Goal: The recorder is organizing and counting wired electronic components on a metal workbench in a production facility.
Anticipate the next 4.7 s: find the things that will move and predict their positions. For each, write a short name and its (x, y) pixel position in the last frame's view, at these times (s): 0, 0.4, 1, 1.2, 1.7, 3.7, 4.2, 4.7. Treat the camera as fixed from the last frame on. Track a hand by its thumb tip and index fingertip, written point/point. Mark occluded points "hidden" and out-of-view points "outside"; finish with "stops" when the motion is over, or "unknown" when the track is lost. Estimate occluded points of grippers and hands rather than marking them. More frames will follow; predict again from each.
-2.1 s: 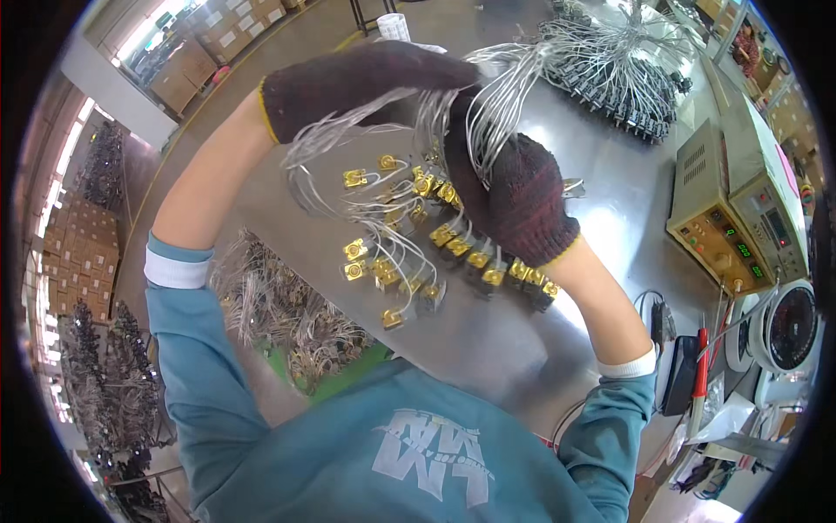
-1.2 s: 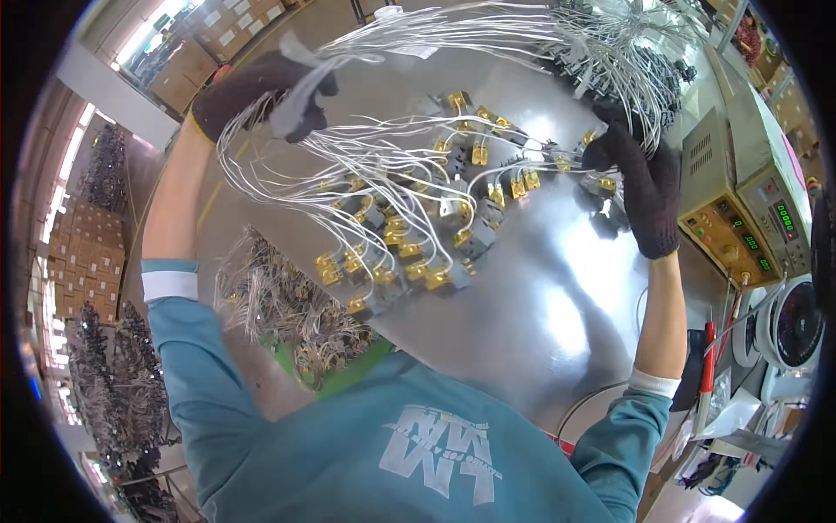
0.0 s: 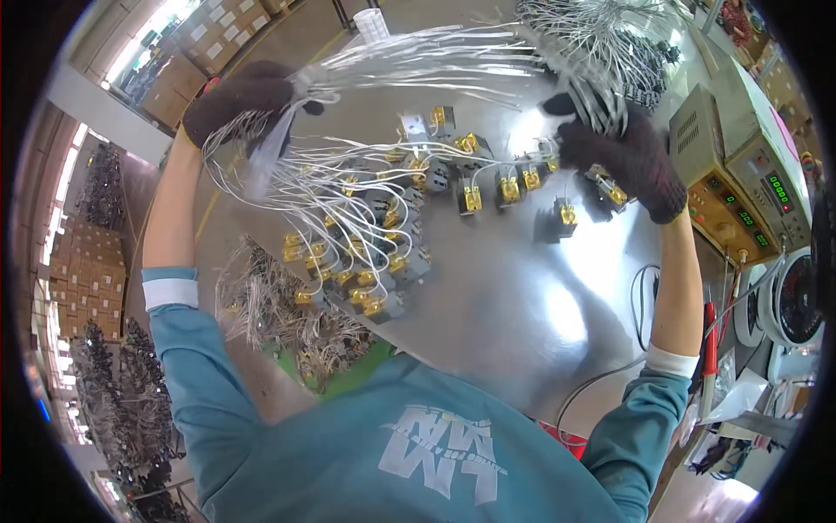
large bundle of wired thermostats: (340, 209) (334, 206) (335, 201) (335, 202) (337, 217) (345, 135) stops
small bundle of wired thermostats: (588, 137) (503, 171) (589, 129) (574, 147) (527, 151) (523, 220) (562, 199) (566, 206)
left hand: (279, 85)/(302, 80) (296, 96)/(319, 100) (249, 83)/(273, 76) (266, 87)/(299, 90) (272, 105)/(304, 88) (625, 136)/(664, 117) (497, 215)/(498, 217) (468, 132)/(475, 141)
right hand: (563, 130)/(555, 113) (449, 205)/(429, 189) (536, 68)/(531, 44) (584, 56)/(577, 30) (495, 106)/(444, 54) (518, 225)/(503, 200) (501, 211)/(500, 211) (507, 220)/(508, 212)

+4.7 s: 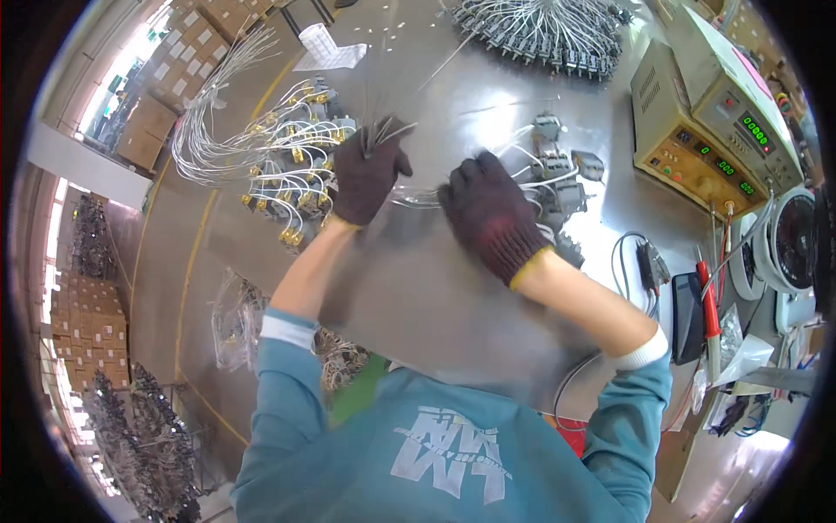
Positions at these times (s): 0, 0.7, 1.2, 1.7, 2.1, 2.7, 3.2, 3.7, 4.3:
small bundle of wired thermostats: (516, 183) (506, 178) (480, 178) (492, 182) (514, 199) (497, 203) (491, 208) (472, 213) (484, 207)
left hand: (396, 128)/(408, 136) (419, 93)/(425, 94) (415, 88)/(427, 95) (421, 93)/(426, 89) (429, 96)/(427, 82) (428, 90)/(430, 82) (429, 86)/(434, 94) (431, 90)/(436, 99) (435, 91)/(441, 99)
right hand: (457, 210)/(458, 202) (499, 299)/(510, 231) (460, 315)/(478, 218) (475, 292)/(448, 239) (565, 256)/(563, 218) (603, 190)/(606, 154) (533, 228)/(535, 200) (492, 272)/(486, 245) (536, 221)/(558, 160)

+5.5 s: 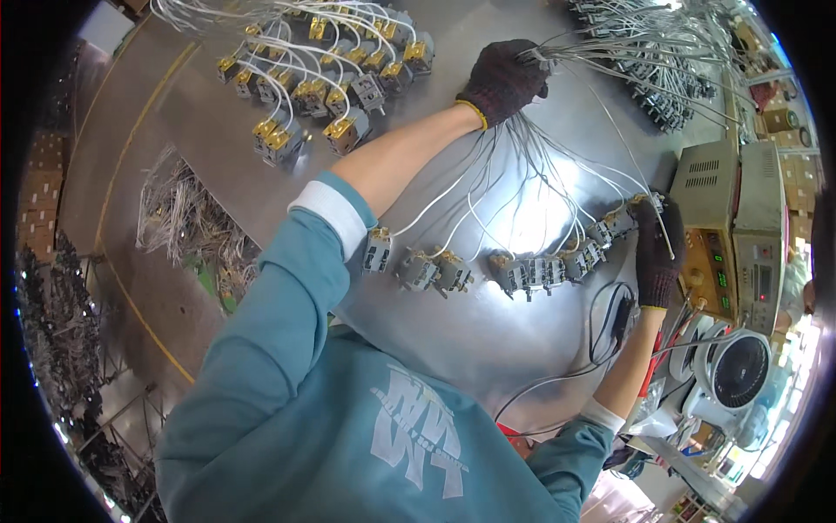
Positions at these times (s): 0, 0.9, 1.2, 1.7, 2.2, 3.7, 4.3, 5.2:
small bundle of wired thermostats: (529, 209) (506, 218) (500, 223) (508, 225) (502, 227) (522, 244) (545, 253) (542, 259)
black test probe with cable: (620, 314) hidden hidden hidden hidden (637, 306) (639, 322) (650, 283)
left hand: (548, 62)/(546, 75) (550, 71)/(549, 76) (552, 67)/(548, 81) (557, 78)/(551, 47) (483, 124)/(514, 93) (549, 181)/(581, 197) (562, 179)/(606, 197) (572, 192)/(608, 204)
right hand: (643, 210)/(658, 190) (607, 227)/(602, 206) (592, 219)/(592, 192) (596, 228)/(601, 201) (599, 228)/(603, 202) (645, 305)/(650, 293) (654, 314)/(662, 305) (651, 288)/(660, 269)

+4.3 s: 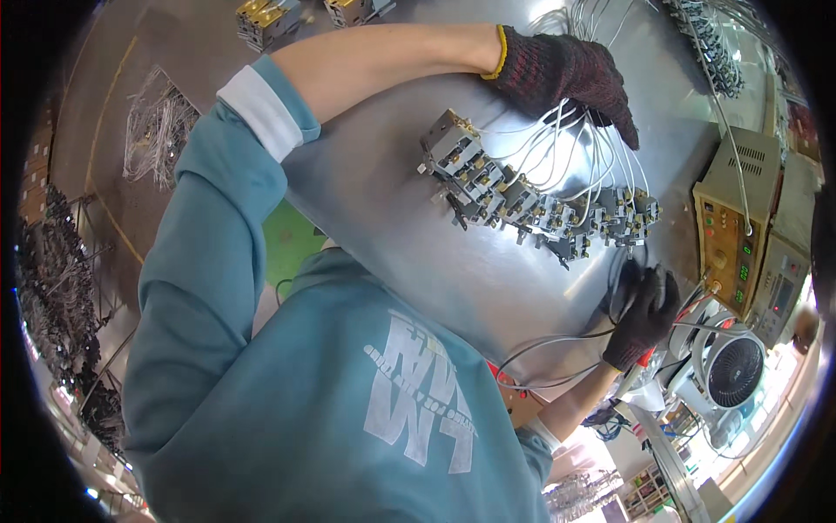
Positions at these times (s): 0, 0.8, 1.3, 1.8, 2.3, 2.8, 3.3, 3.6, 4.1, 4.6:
black test probe with cable: (640, 281) (665, 244) (665, 240) (658, 235) (660, 239) (661, 240) (649, 219) (650, 215) (644, 211) (631, 241)
left hand: (586, 108)/(632, 139) (598, 123)/(635, 146) (597, 121)/(635, 137) (589, 116)/(634, 133) (590, 114)/(640, 138) (590, 110)/(637, 134) (590, 113)/(639, 132) (590, 113)/(637, 130) (603, 107)/(640, 132) (583, 111)/(641, 132)
right hand: (657, 277)/(666, 270) (665, 250)/(677, 232) (661, 254)/(670, 229) (660, 248)/(668, 228) (657, 257)/(668, 238) (658, 250)/(669, 231) (650, 233)/(656, 213) (656, 227)/(663, 201) (650, 229)/(654, 205) (633, 257)/(639, 234)

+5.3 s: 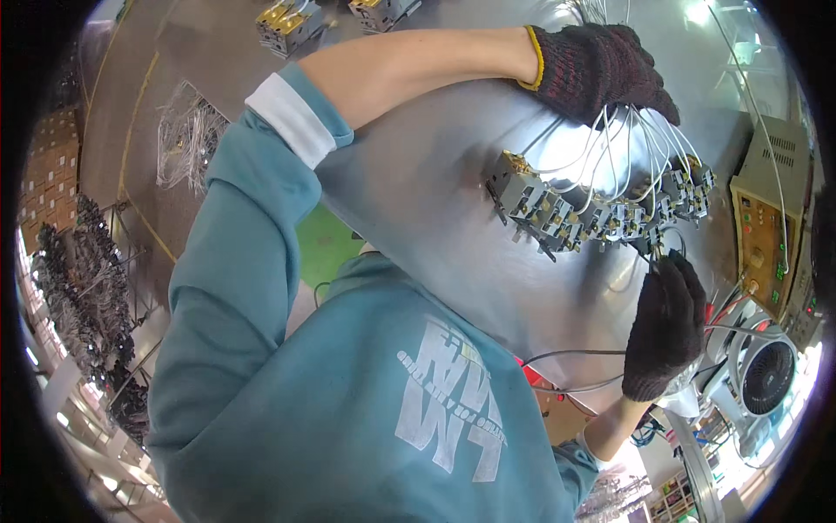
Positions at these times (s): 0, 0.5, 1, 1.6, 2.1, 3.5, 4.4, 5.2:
small bundle of wired thermostats: (611, 186) (614, 180) (621, 179) (625, 176) (627, 181) (655, 169) (668, 146) (668, 153)
black test probe with cable: (660, 265) (670, 238) (660, 228) (652, 228) (640, 241) (646, 253) (654, 237) (640, 255)
left hand: (612, 107)/(670, 119) (612, 99)/(662, 99) (610, 102)/(659, 93) (608, 103)/(652, 89) (609, 101)/(647, 86) (556, 220)/(668, 205) (616, 236)/(686, 226) (607, 231)/(687, 224)
right hand: (652, 285)/(663, 261) (668, 263)/(676, 242) (658, 249)/(663, 227) (645, 250)/(653, 225) (636, 262)/(644, 239) (639, 276)/(650, 252) (657, 265)/(659, 234) (632, 282)/(640, 256)

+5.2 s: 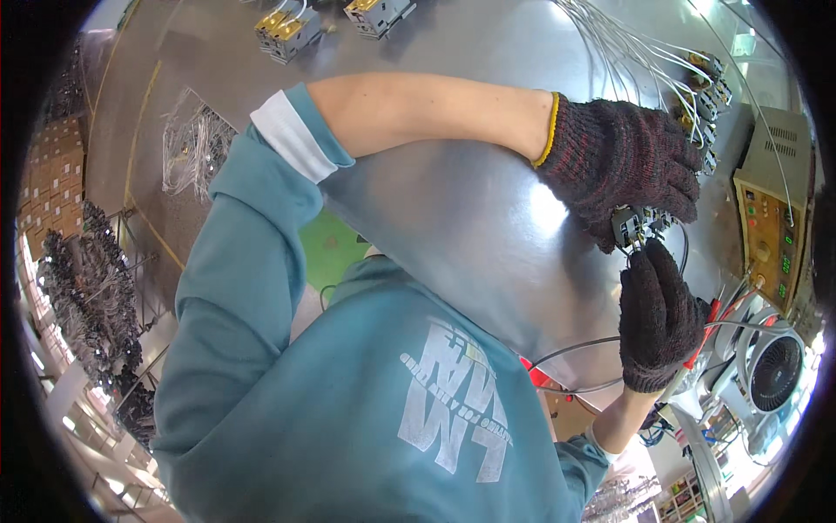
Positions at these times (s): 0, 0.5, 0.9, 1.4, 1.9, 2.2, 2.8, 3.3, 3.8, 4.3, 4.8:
large bundle of wired thermostats: (303, 24) (303, 24) (303, 24) (303, 24) (303, 24) (303, 24) outside outside (544, 9) outside outside
small bundle of wired thermostats: (666, 150) (663, 154) (669, 142) (680, 127) hidden hidden hidden hidden hidden hidden hidden
black test probe with cable: (640, 255) (707, 265) (713, 271) (723, 282) stops
small bundle of wired thermostats: hidden hidden hidden hidden hidden hidden hidden hidden hidden (689, 106) (732, 143)
left hand: (606, 231)/(687, 222) (608, 143)/(697, 88) (636, 154)/(690, 113) (633, 77)/(630, 49) (715, 44)/(722, 0) unknown
right hand: (632, 282)/(638, 256) (704, 273)/(713, 255) (587, 297)/(644, 209) (593, 170)/(610, 117) unknown

